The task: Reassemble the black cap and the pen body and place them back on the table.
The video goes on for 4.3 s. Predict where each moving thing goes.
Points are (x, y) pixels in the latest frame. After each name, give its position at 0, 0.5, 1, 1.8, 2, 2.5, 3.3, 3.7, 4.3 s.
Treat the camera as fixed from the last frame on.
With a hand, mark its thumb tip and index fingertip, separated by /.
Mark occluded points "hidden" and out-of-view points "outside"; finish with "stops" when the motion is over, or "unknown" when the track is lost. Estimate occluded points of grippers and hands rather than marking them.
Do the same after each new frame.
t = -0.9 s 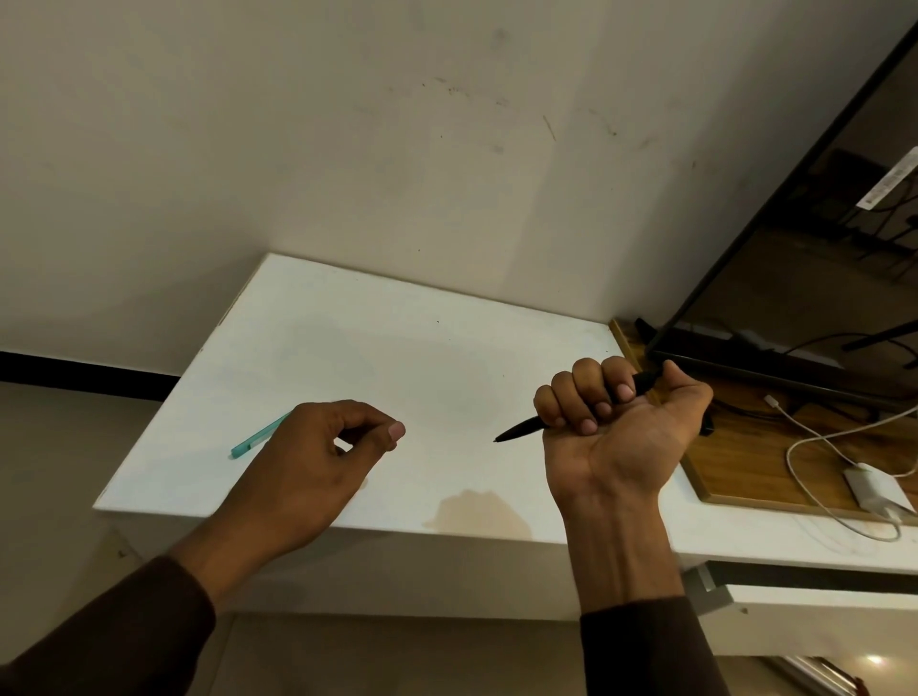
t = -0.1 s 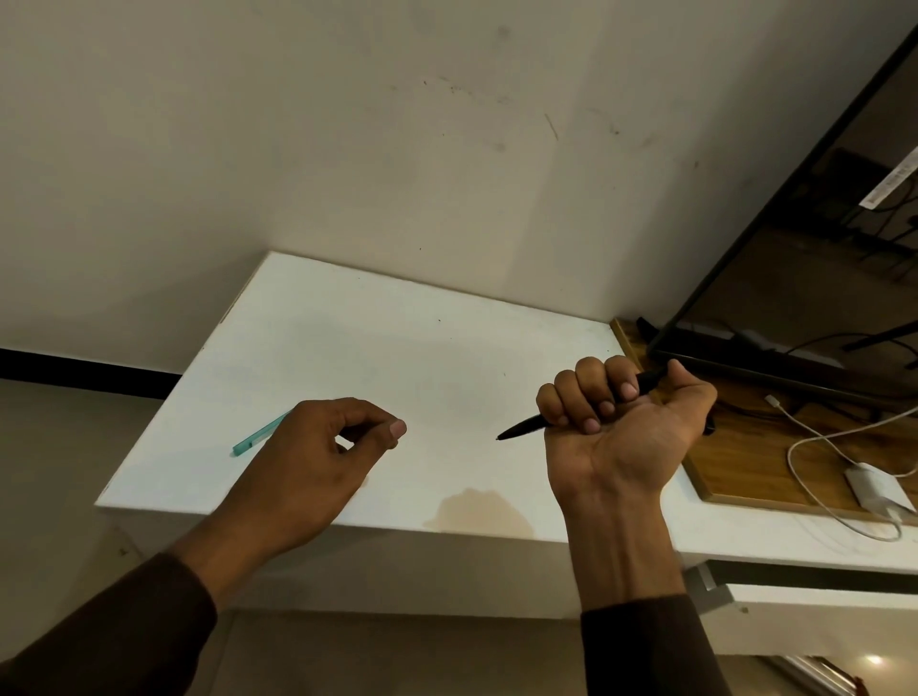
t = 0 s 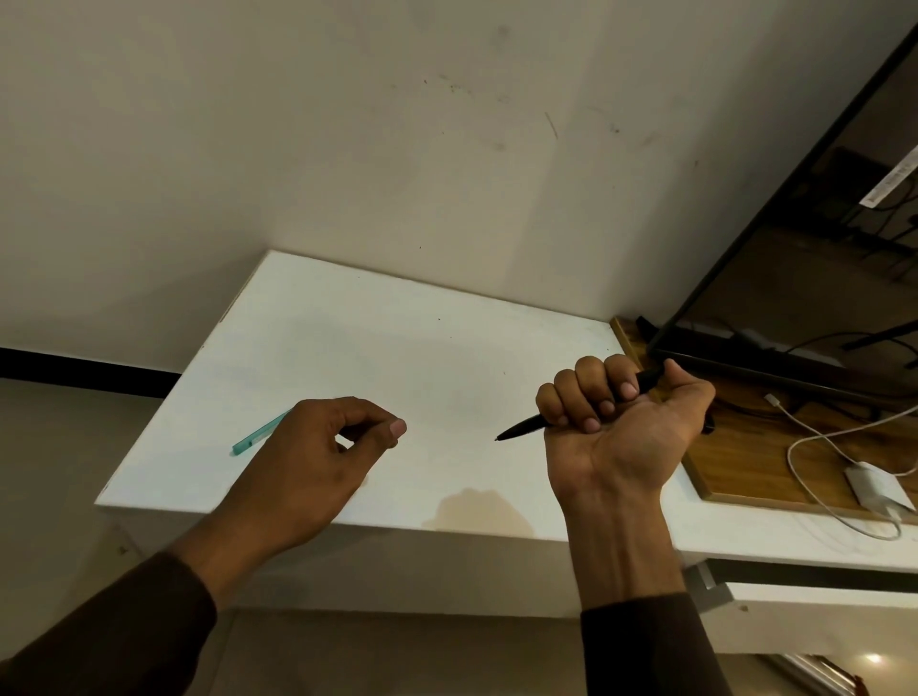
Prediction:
black mechanical pen: (579, 405) (577, 404) (577, 405) (577, 404) (576, 403) (567, 405) (561, 406) (550, 406) (484, 417)
left hand: (396, 421)/(401, 436) (394, 422)/(402, 437) (397, 425)/(402, 439) (427, 459)/(431, 468) (444, 480)/(450, 475) (463, 493)/(469, 476) (463, 496)/(469, 472) (466, 500)/(475, 468) (336, 416)/(328, 408)
right hand: (659, 359)/(619, 397) (657, 357)/(617, 397) (658, 357)/(616, 397) (657, 357)/(618, 397) (656, 354)/(615, 396) (642, 356)/(607, 396) (635, 356)/(600, 399) (625, 356)/(591, 401) (479, 383)/(471, 389)

